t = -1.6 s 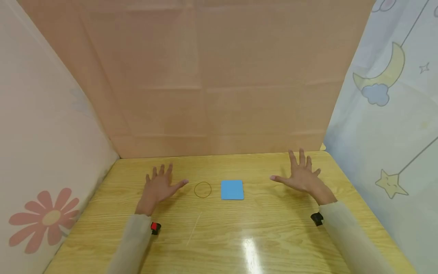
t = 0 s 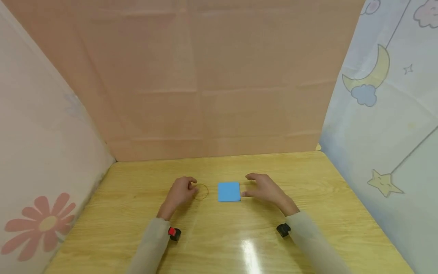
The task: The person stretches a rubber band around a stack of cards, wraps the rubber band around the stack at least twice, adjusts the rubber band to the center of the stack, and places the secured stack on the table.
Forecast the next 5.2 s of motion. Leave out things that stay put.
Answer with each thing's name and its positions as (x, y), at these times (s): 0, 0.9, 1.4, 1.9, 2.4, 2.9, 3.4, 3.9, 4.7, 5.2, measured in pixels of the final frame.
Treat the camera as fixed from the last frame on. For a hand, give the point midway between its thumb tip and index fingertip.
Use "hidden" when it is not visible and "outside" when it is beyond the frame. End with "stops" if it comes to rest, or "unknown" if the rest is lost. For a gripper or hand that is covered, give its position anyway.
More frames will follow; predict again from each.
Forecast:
right hand: (247, 187) (237, 192) (236, 191) (236, 193) (235, 193) (236, 194) (239, 189) (241, 186) (246, 187) (251, 190)

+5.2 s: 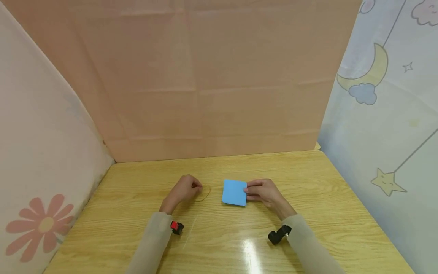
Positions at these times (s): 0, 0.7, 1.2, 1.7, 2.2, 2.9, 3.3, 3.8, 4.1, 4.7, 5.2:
stack of blue square cards: (235, 193) (234, 193) (231, 194) (230, 192) (232, 190) (234, 186) stops
tan rubber band: (203, 193) (213, 182) (219, 181) (221, 183) (223, 183) (225, 183) (227, 185) (227, 185) (228, 185) (231, 187) (227, 189)
left hand: (205, 191) (216, 180) (222, 181) (224, 183) (225, 187) (226, 193) (228, 201) (228, 208) (230, 206) (240, 200) (231, 196)

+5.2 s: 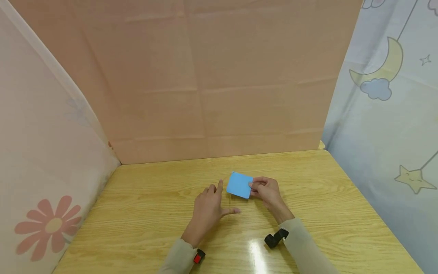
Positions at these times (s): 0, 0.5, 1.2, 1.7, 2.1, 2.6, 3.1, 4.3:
stack of blue square cards: (240, 185) (239, 184) (234, 189) (233, 197) stops
tan rubber band: (230, 190) (229, 185) (225, 188) (224, 196) stops
left hand: (234, 198) (236, 202) (224, 195) (222, 194) (225, 190) (226, 190) (228, 185) (229, 186)
right hand: (254, 184) (253, 183) (248, 187) (246, 195) stops

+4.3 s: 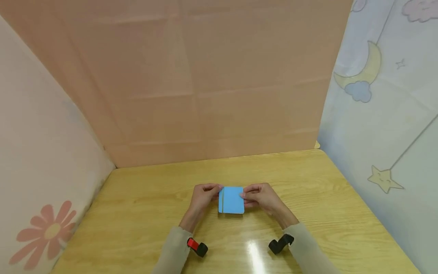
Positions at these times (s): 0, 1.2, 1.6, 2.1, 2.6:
stack of blue square cards: (231, 200) (238, 189) (239, 188) (236, 189) (237, 192)
tan rubber band: (223, 200) (230, 187) (231, 186) (229, 186) (231, 190)
left hand: (226, 187) (229, 191) (231, 198) (229, 198) (234, 202)
right hand: (245, 196) (253, 187) (253, 186) (251, 189) (252, 193)

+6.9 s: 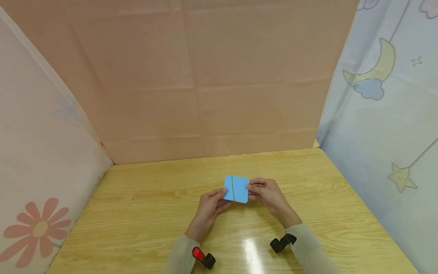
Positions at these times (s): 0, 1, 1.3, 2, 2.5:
stack of blue square cards: (236, 189) (240, 196) (240, 199) (236, 203) (235, 205)
tan rubber band: (233, 189) (236, 196) (237, 199) (233, 203) (232, 205)
left hand: (230, 191) (232, 194) (233, 198) (230, 201) (229, 203)
right hand: (250, 187) (253, 191) (253, 194) (245, 184) (235, 188)

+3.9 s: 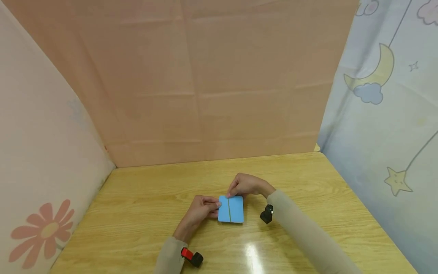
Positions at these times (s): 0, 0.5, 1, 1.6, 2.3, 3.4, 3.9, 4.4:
stack of blue square cards: (231, 209) (230, 207) (231, 207) (231, 208) (230, 205) (231, 204) (232, 202) (230, 195)
tan rubber band: (229, 209) (229, 207) (230, 208) (231, 208) (229, 205) (230, 204) (231, 202) (229, 195)
left hand: (225, 205) (224, 203) (225, 203) (224, 203) (223, 202) (224, 203) (224, 201) (223, 193)
right hand: (231, 200) (233, 198) (230, 199) (233, 199) (232, 196) (244, 203) (244, 201) (242, 192)

